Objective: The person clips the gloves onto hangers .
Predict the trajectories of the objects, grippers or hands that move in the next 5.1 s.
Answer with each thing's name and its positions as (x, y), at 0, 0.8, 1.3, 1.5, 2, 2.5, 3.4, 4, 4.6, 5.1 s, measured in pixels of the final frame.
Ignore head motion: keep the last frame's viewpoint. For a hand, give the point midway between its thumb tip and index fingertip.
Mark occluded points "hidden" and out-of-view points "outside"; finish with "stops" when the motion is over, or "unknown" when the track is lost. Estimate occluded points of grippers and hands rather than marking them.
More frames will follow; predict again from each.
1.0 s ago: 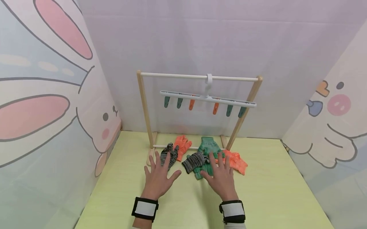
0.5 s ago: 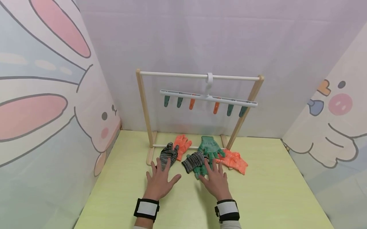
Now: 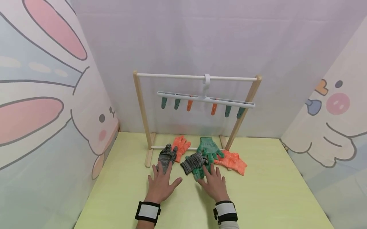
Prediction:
green knit glove: (200, 172) (200, 173) (199, 177) (199, 178) (199, 178) (199, 181) (203, 182) (205, 181) (211, 176) (213, 173)
left hand: (179, 169) (179, 175) (179, 180) (178, 182) (179, 184) (178, 185) (175, 180) (176, 172) (175, 167) (180, 165)
right hand: (203, 172) (204, 178) (208, 180) (207, 181) (208, 182) (208, 186) (213, 176) (214, 171) (219, 166) (223, 166)

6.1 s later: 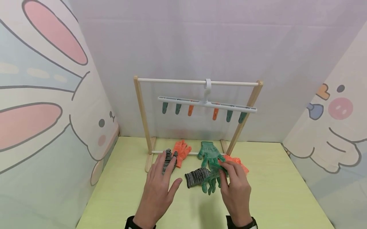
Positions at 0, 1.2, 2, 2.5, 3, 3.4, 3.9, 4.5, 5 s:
green knit glove: (212, 178) (205, 168) (204, 159) (203, 159) (200, 160) (198, 160) (194, 160) (190, 155) (191, 149)
left hand: (181, 168) (188, 161) (190, 152) (193, 150) (195, 149) (195, 147) (193, 148) (190, 146) (188, 143)
right hand: (222, 167) (214, 155) (213, 148) (209, 147) (205, 147) (201, 147) (197, 147) (195, 143) (197, 136)

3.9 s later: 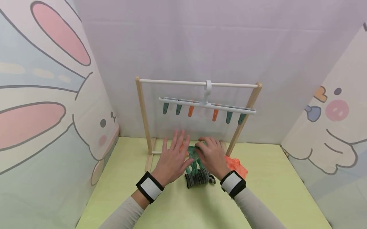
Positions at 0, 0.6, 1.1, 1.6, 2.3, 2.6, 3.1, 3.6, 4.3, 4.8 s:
green knit glove: (194, 160) (190, 155) (192, 149) (192, 145) (193, 140) (193, 138) (192, 134) (192, 131) (190, 133) (189, 136)
left hand: (194, 148) (190, 146) (188, 143) (188, 136) (189, 136) (191, 132) (188, 127) (190, 126) (197, 117) (199, 113)
right hand: (197, 148) (195, 143) (197, 137) (197, 134) (198, 130) (197, 127) (196, 125) (196, 121) stops

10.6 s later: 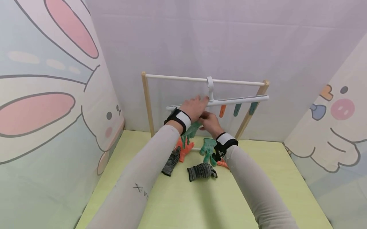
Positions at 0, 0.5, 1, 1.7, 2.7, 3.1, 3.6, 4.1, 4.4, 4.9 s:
green knit glove: (193, 129) (193, 126) (194, 124) (191, 121) stops
left hand: (208, 105) (207, 103) (206, 105) (196, 127) (186, 178) (185, 179) (190, 187) stops
right hand: (199, 115) (200, 133) (200, 163) (198, 176) (197, 172) (196, 174) (196, 177) stops

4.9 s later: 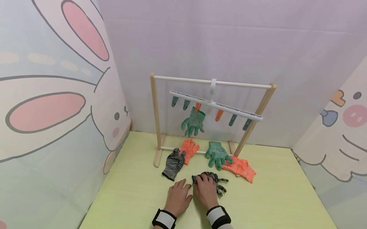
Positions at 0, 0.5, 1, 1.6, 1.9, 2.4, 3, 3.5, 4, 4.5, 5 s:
gray and black striped glove: (209, 179) (209, 180) (210, 184) (209, 186) (209, 186) (209, 187) (209, 187) (208, 185) (204, 183) (207, 191) (213, 195)
left hand: (194, 190) (193, 190) (195, 190) (195, 191) (194, 193) (191, 196) (191, 195) (191, 191) (187, 188) (185, 198) (181, 201)
right hand: (198, 181) (199, 181) (201, 184) (202, 184) (202, 185) (202, 187) (202, 188) (205, 183) (210, 178) (214, 186) (220, 190)

